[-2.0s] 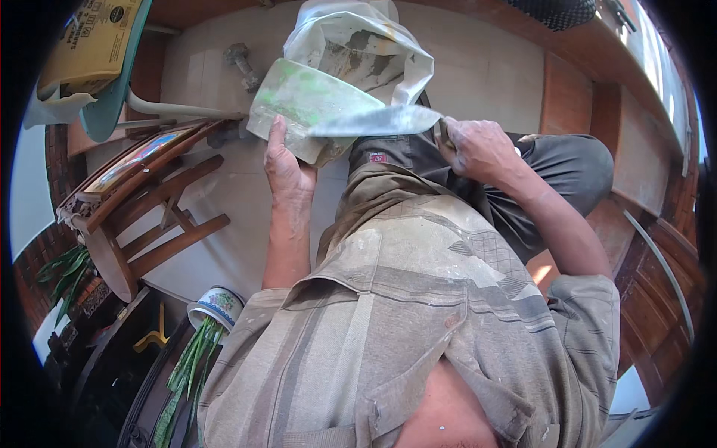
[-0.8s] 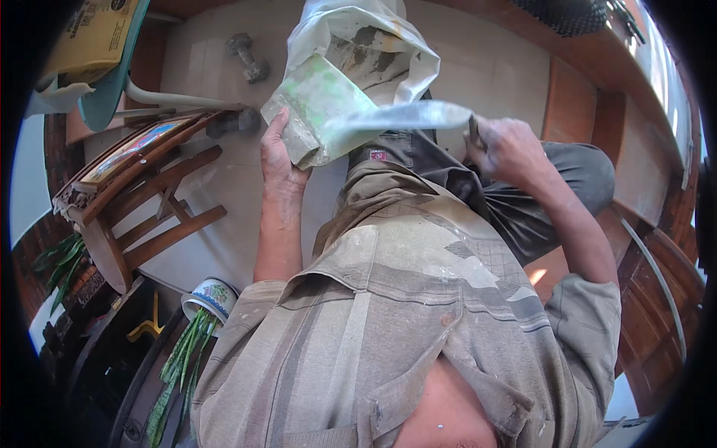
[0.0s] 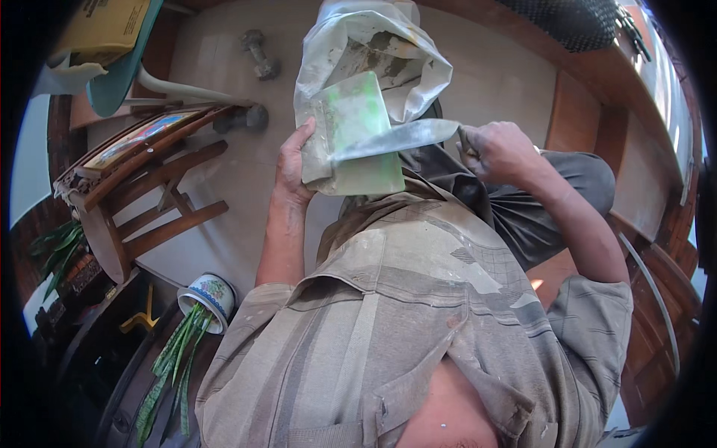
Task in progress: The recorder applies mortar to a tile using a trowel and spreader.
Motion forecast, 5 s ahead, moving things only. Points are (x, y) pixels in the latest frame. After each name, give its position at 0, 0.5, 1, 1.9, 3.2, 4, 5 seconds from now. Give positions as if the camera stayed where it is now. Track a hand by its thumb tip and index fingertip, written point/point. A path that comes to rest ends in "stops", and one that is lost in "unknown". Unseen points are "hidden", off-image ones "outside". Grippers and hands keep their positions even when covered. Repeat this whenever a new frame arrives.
green plastic spreader: (353, 134) (363, 132) (368, 137) (368, 142) (346, 106) (342, 98) (324, 78)
pointed trowel with wooden handle: (409, 137) (408, 67) (386, 84) (359, 86) (410, 149) (418, 161) (387, 115)
left hand: (311, 120)/(332, 113) (331, 120)/(339, 110) (343, 122)/(341, 113) (342, 122)/(343, 117) (315, 93)/(332, 89) (304, 86)/(320, 78) (296, 82)/(288, 74)
right hand: (466, 146)/(472, 138) (452, 120)/(460, 117) (412, 137)/(422, 139) (409, 133)/(420, 128) (455, 190)/(464, 183) (466, 205)/(476, 198) (406, 157)/(421, 171)

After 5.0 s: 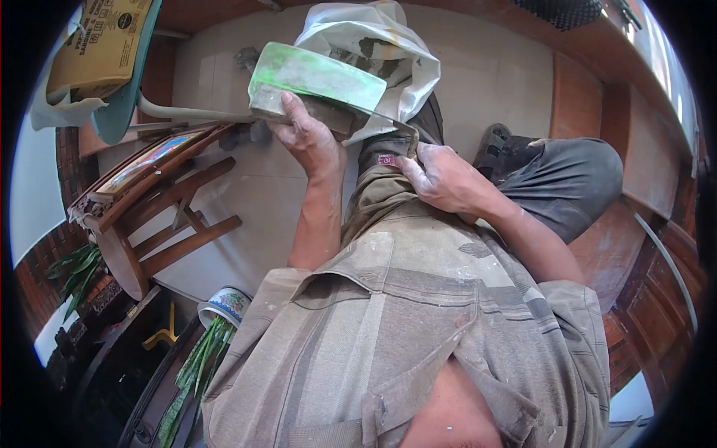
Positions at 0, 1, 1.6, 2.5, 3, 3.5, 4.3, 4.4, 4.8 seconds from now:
green plastic spreader: (316, 87) (306, 90) (303, 88) (359, 121) (343, 115) (359, 155) (353, 141) (341, 137) (332, 126)
pointed trowel with wooden handle: (381, 116) (401, 86) (404, 97) (442, 38) (414, 147) (403, 118) (418, 66) (441, 42) (431, 36)
left hand: (288, 94)/(281, 87) (275, 99)/(271, 92) (290, 83)/(277, 84) (310, 110)/(328, 96) (302, 93)/(317, 89) (328, 110)/(342, 114) (319, 104)/(334, 107) (307, 108)/(319, 112) (306, 103)/(316, 108)
right hand: (403, 156)/(421, 170) (428, 136)/(441, 140) (447, 138)/(452, 134) (398, 114)/(407, 110) (472, 149)/(476, 146) (457, 122)/(463, 114) (463, 104)/(472, 100) (454, 88)/(459, 85) (415, 58)/(417, 52)

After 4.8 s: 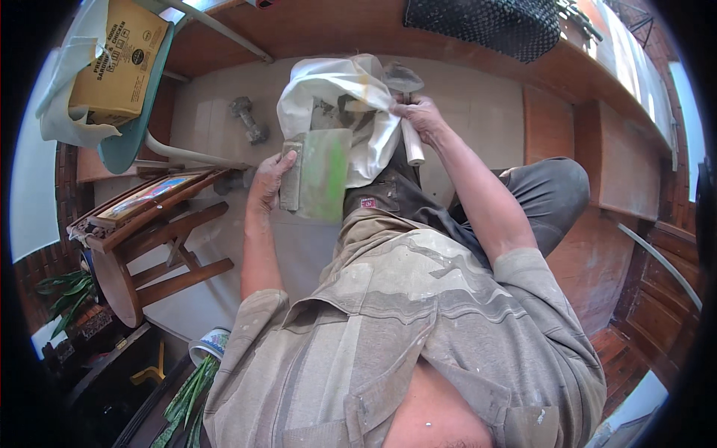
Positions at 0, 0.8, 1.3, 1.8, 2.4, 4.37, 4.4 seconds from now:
green plastic spreader: (317, 174) (318, 173) (300, 122) (355, 99) (359, 85) (318, 150) (312, 151)
pointed trowel with wooden handle: (403, 85) (456, 46) (471, 42) (408, 34) (421, 25) (223, 126) (211, 122)
white plastic bag: (342, 106) (368, 103) (373, 92) (334, 21) (292, 47) (479, 66) (514, 64)
left hand: (293, 152)/(302, 157) (314, 143)/(305, 146) (279, 83)/(279, 90) (302, 75)/(319, 69) (304, 63)/(320, 61) (205, 111)/(237, 127) (183, 114)/(221, 130)
right hand: (389, 107)/(392, 101) (436, 83)/(428, 78) (432, 69)/(426, 67) (366, 85)/(360, 62) (423, 81)/(429, 68) (403, 100)/(404, 91) (432, 102)/(430, 94)

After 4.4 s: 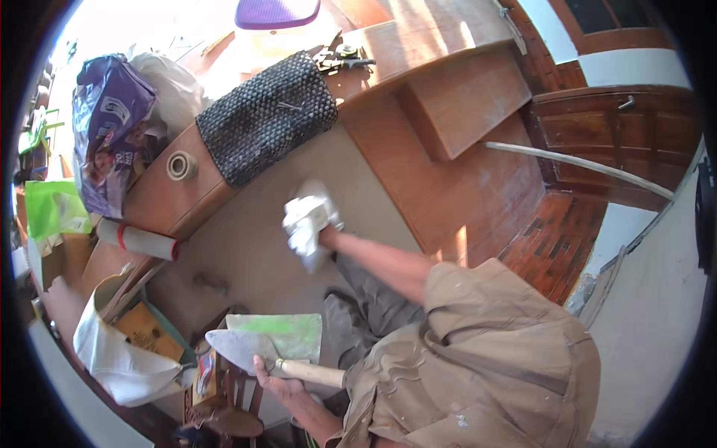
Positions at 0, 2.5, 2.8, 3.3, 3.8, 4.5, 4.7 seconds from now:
green plastic spreader: (280, 336) outside outside outside hidden outside outside
pointed trowel with wooden handle: (253, 352) outside outside outside hidden hidden hidden
white plastic bag: (310, 227) (460, 5) outside outside outside outside outside
left hand: (253, 360)/(252, 347) outside outside outside unknown
right hand: (292, 244)/(288, 231) (483, 14)/(482, 21) outside outside outside outside outside

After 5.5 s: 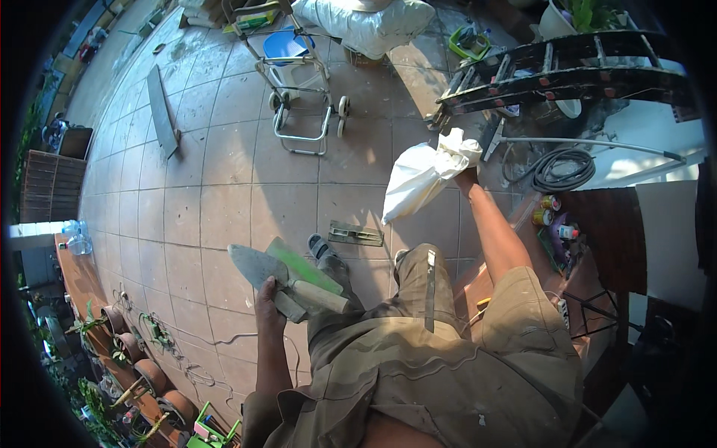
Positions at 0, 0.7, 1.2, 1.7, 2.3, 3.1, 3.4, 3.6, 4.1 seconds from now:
green plastic spreader: (300, 274) (375, 179) (384, 59) (356, 19) (359, 4) hidden hidden hidden hidden
pointed trowel with wooden handle: (267, 273) (337, 172) (359, 49) (332, 9) outside (419, 4) (463, 59) (445, 67) (481, 76)
white plastic bag: (426, 174) (402, 104) (411, 90) (411, 90) (411, 90) (411, 90) (411, 90) (413, 90) (435, 96)
beige cap: hidden (367, 2) (367, 2) outside outside hidden hidden hidden hidden
left hand: (270, 279)/(277, 272) (353, 172)/(354, 177) (366, 50)/(363, 58) (341, 9)/(341, 18) outside outside/(337, 5) (422, 78)/(392, 74) (406, 102)/(400, 103) (355, 85)/(358, 92)
right hand: (442, 157)/(447, 148) (407, 102)/(413, 103) (411, 41)/(416, 38) outside outside (426, 20)/(431, 22) (449, 85)/(456, 88) (427, 90)/(442, 95) (459, 99)/(463, 104)

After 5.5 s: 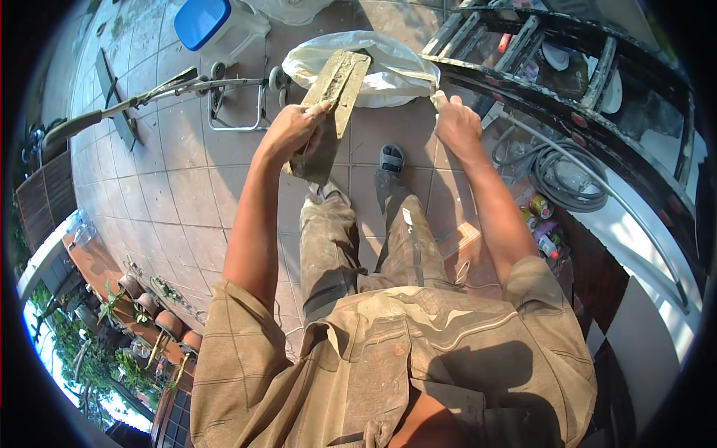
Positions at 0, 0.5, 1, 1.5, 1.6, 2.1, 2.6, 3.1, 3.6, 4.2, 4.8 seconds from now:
pointed trowel with wooden handle: (423, 77) (398, 112) (407, 103) (385, 96) (374, 98) (371, 102) (379, 94) (366, 100) (382, 88) (365, 93) (372, 91)
rectangular finishing trowel: (332, 112) (344, 104) (339, 110) (339, 104) (336, 101) (331, 108) (325, 111) (327, 104) (345, 116) (316, 108) (316, 111)
left hand: (328, 106)/(321, 128) (346, 81)/(345, 93) (342, 85)/(336, 100) (340, 94)/(332, 109) (340, 95)/(332, 110) (333, 106)/(328, 118) (333, 99)/(330, 113) (340, 100)/(338, 113) (347, 111)/(344, 123) (339, 108)/(329, 119) (329, 107)/(319, 119)
right hand: (442, 121)/(443, 106) (428, 163)/(432, 140) (428, 129)/(426, 117) (420, 136)/(415, 118) (415, 142)/(409, 123) (414, 145)/(404, 121) (405, 145)/(407, 125) (396, 136)/(396, 124) (405, 129)/(405, 119) (409, 124)/(406, 116) (431, 111)/(414, 100)

